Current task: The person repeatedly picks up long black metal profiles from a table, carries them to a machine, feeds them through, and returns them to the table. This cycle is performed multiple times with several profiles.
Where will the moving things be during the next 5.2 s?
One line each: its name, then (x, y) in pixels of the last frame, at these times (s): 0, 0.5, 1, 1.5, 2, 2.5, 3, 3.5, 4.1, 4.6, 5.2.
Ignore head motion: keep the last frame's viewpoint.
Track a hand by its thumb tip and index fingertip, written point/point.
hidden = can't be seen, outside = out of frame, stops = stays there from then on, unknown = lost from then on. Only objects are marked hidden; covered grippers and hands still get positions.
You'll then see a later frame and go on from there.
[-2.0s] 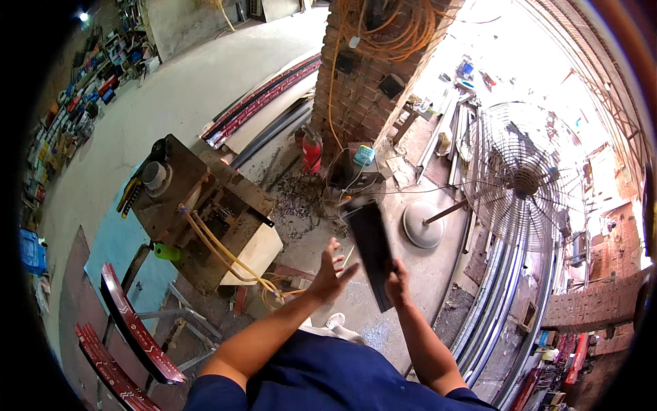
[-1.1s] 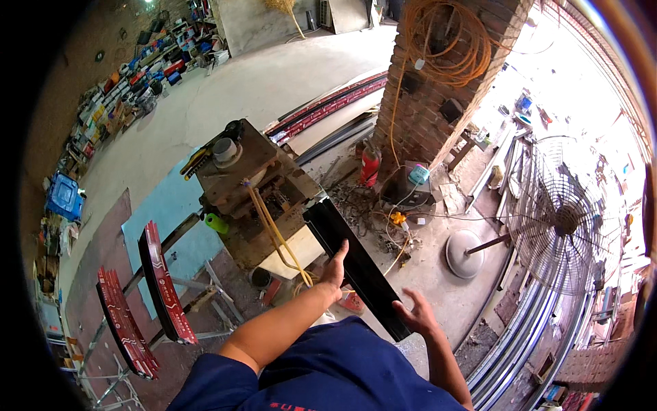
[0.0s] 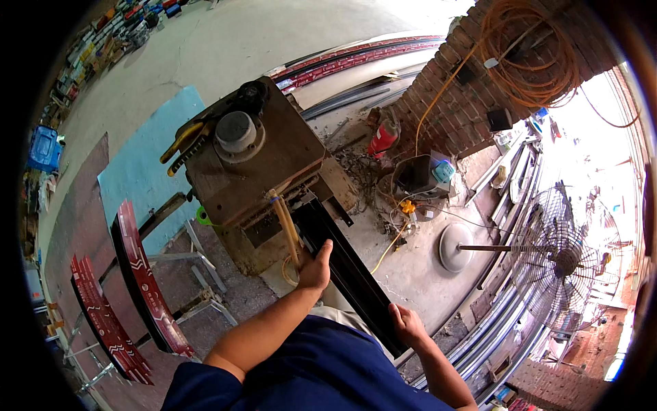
black metal profile with red film: (351, 275) (349, 274) (350, 275) (348, 266) (372, 317) (253, 332) (151, 303) (150, 278) (145, 289) stops
black metal profile with red film: hidden hidden hidden hidden hidden hidden hidden hidden hidden (93, 335) (106, 328)
left hand: (329, 240)/(309, 241) (331, 248)/(315, 246) (332, 241)/(313, 241) (337, 244)/(322, 250) (371, 320)/(366, 307) (265, 334)/(262, 316) (131, 289)/(134, 288) (137, 267)/(130, 266) (136, 274)/(151, 272) (81, 330)/(82, 327) (103, 335)/(107, 339)
right hand: (391, 306)/(394, 317) (394, 309)/(397, 319) (394, 309)/(396, 318) (374, 292)/(368, 296) (403, 339)/(406, 335) (328, 369)/(340, 350) (358, 344)/(365, 339) (329, 346)/(337, 341) (342, 336)/(348, 333) (334, 317)/(340, 315) (333, 325)/(341, 324)

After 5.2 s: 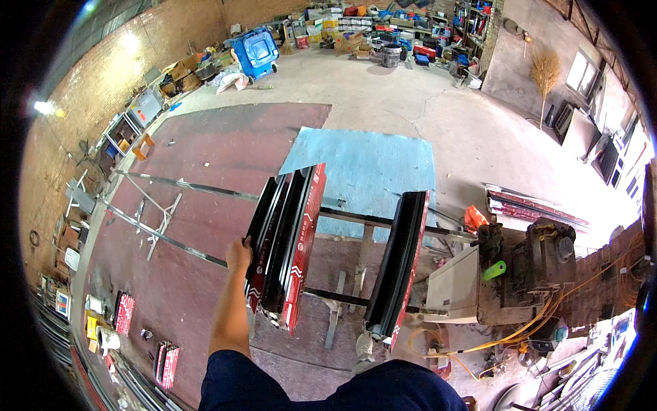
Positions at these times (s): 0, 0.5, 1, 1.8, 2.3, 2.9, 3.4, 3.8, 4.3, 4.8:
black metal profile with red film: (258, 236) (262, 235) outside outside outside outside (521, 360) (520, 355) stops
left hand: (249, 237)/(244, 243) (228, 240)/(225, 240) (463, 410)/(462, 400) (428, 396)/(430, 390) (423, 369)/(421, 363) (486, 380)/(484, 372) (539, 322)/(525, 326) (535, 317)/(519, 322) stops
right hand: (460, 391)/(462, 393) (454, 383)/(458, 378) outside outside outside outside (522, 388)/(523, 386) (527, 383)/(527, 382) (529, 385)/(531, 380) (529, 386)/(532, 380)

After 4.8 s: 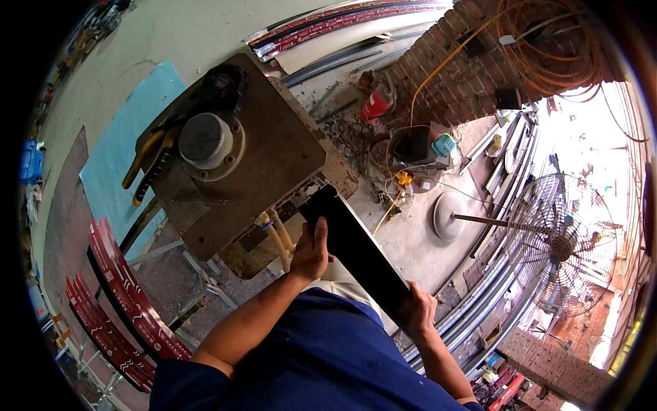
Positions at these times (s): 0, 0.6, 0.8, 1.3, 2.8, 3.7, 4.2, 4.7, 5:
black metal profile with red film: (361, 257) (349, 244) (344, 241) (469, 280) (353, 265) (352, 268) (349, 264) (357, 267) (375, 303)
left hand: (320, 220)/(319, 227) (321, 220)/(314, 221) (322, 224)/(308, 216) (415, 312)/(392, 303) (329, 232)/(310, 236) (329, 235)/(309, 241) (326, 232)/(307, 237) (354, 260)/(347, 253) (374, 310)/(367, 294)
right hand: (407, 294)/(406, 284) (374, 259)/(376, 253) (361, 248)/(364, 244) (481, 298)/(475, 277) (391, 292)/(395, 300) (393, 296)/(399, 305) (386, 290)/(391, 296) (378, 280)/(374, 278) (400, 321)/(402, 314)

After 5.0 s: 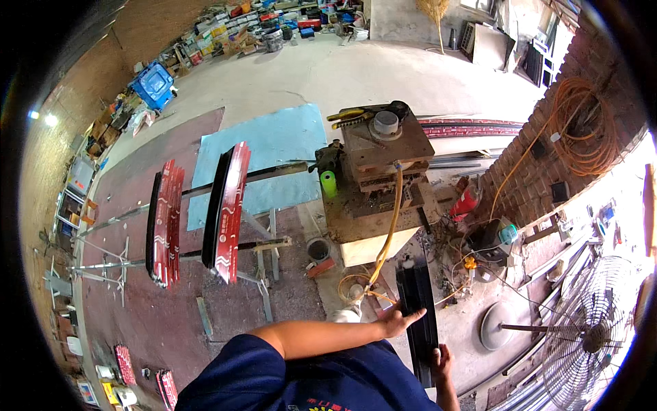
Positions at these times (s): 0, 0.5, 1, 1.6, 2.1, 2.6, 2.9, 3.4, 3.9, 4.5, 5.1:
black metal profile with red film: (420, 321) (322, 249) (232, 203) (227, 208) (227, 208) (227, 208) (227, 208) hidden hidden hidden hidden
black metal profile with red film: hidden hidden hidden (139, 228) (166, 238) (136, 237) (142, 238) (345, 396) (366, 409) outside outside
left hand: (421, 312)/(419, 304) (303, 246)/(295, 242) (222, 198)/(225, 203) (186, 198)/(185, 191) (163, 238)/(165, 244) (126, 237)/(128, 243) (122, 241)/(128, 253) (340, 392)/(327, 373) outside/(372, 410) (248, 352)/(250, 344) (284, 356)/(284, 347)
right hand: (433, 349)/(435, 350) (395, 305)/(395, 298) (364, 351)/(367, 358) (346, 353)/(350, 357) (364, 369)/(367, 365) (355, 353)/(359, 356) (317, 338)/(320, 333) (362, 408)/(390, 393) outside outside outside

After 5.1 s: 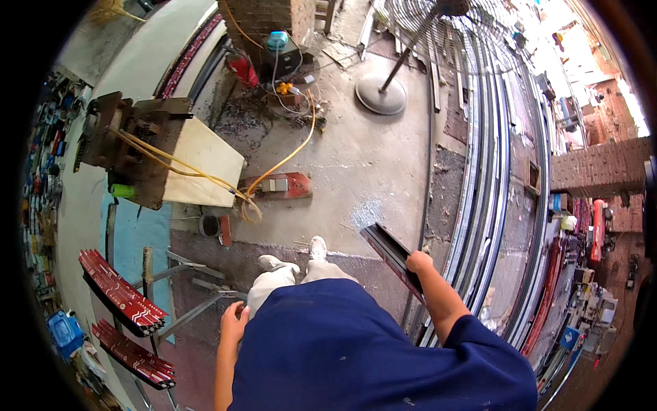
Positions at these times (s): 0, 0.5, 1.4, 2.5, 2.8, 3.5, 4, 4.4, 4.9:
black metal profile with red film: (396, 261) (307, 195) (214, 130) (215, 130) (212, 134) (257, 113) (279, 87) (220, 118) (213, 143)
left hand: (247, 309)/(242, 304) (244, 198)/(242, 198) (165, 123)/(180, 137) (162, 126)/(179, 140) (163, 127)/(176, 141) (238, 131)/(236, 124) (241, 96)/(265, 94) (208, 115)/(222, 131) (184, 129)/(189, 137)
right hand: (408, 260)/(413, 261) (338, 206)/(345, 205) (242, 117)/(252, 118) (246, 120)/(250, 118) (244, 123)/(251, 122) (277, 109)/(277, 106) (306, 91)/(293, 90) (267, 125)/(271, 106) (248, 134)/(266, 144)

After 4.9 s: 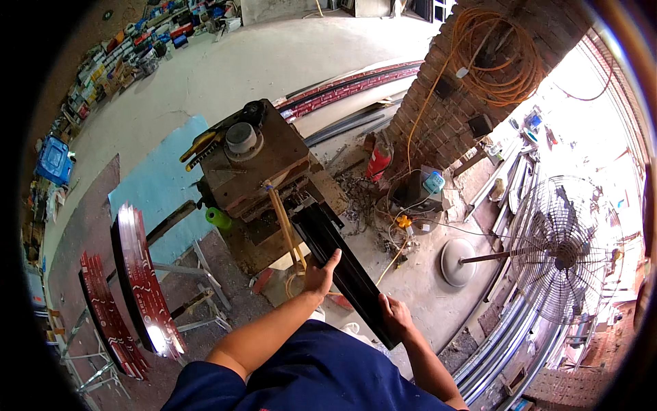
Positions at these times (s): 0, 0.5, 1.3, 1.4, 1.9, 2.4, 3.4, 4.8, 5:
black metal profile with red film: (346, 273) (343, 271) (337, 272) (338, 273) (335, 268) (374, 307) (196, 314) (133, 271) (135, 274)
left hand: (339, 252)/(330, 249) (321, 235)/(305, 251) (317, 234)/(309, 247) (317, 236)/(309, 251) (320, 235)/(311, 245) (363, 288)/(353, 287) (244, 395)/(239, 391) (154, 323)/(126, 314) (152, 323)/(134, 315)
right hand: (381, 296)/(385, 309) (378, 295)/(383, 310) (378, 298)/(384, 311) (378, 298)/(383, 310) (367, 289)/(369, 297) (399, 325)/(401, 327) (204, 321)/(220, 315) (160, 260)/(161, 270) (160, 266)/(155, 279)

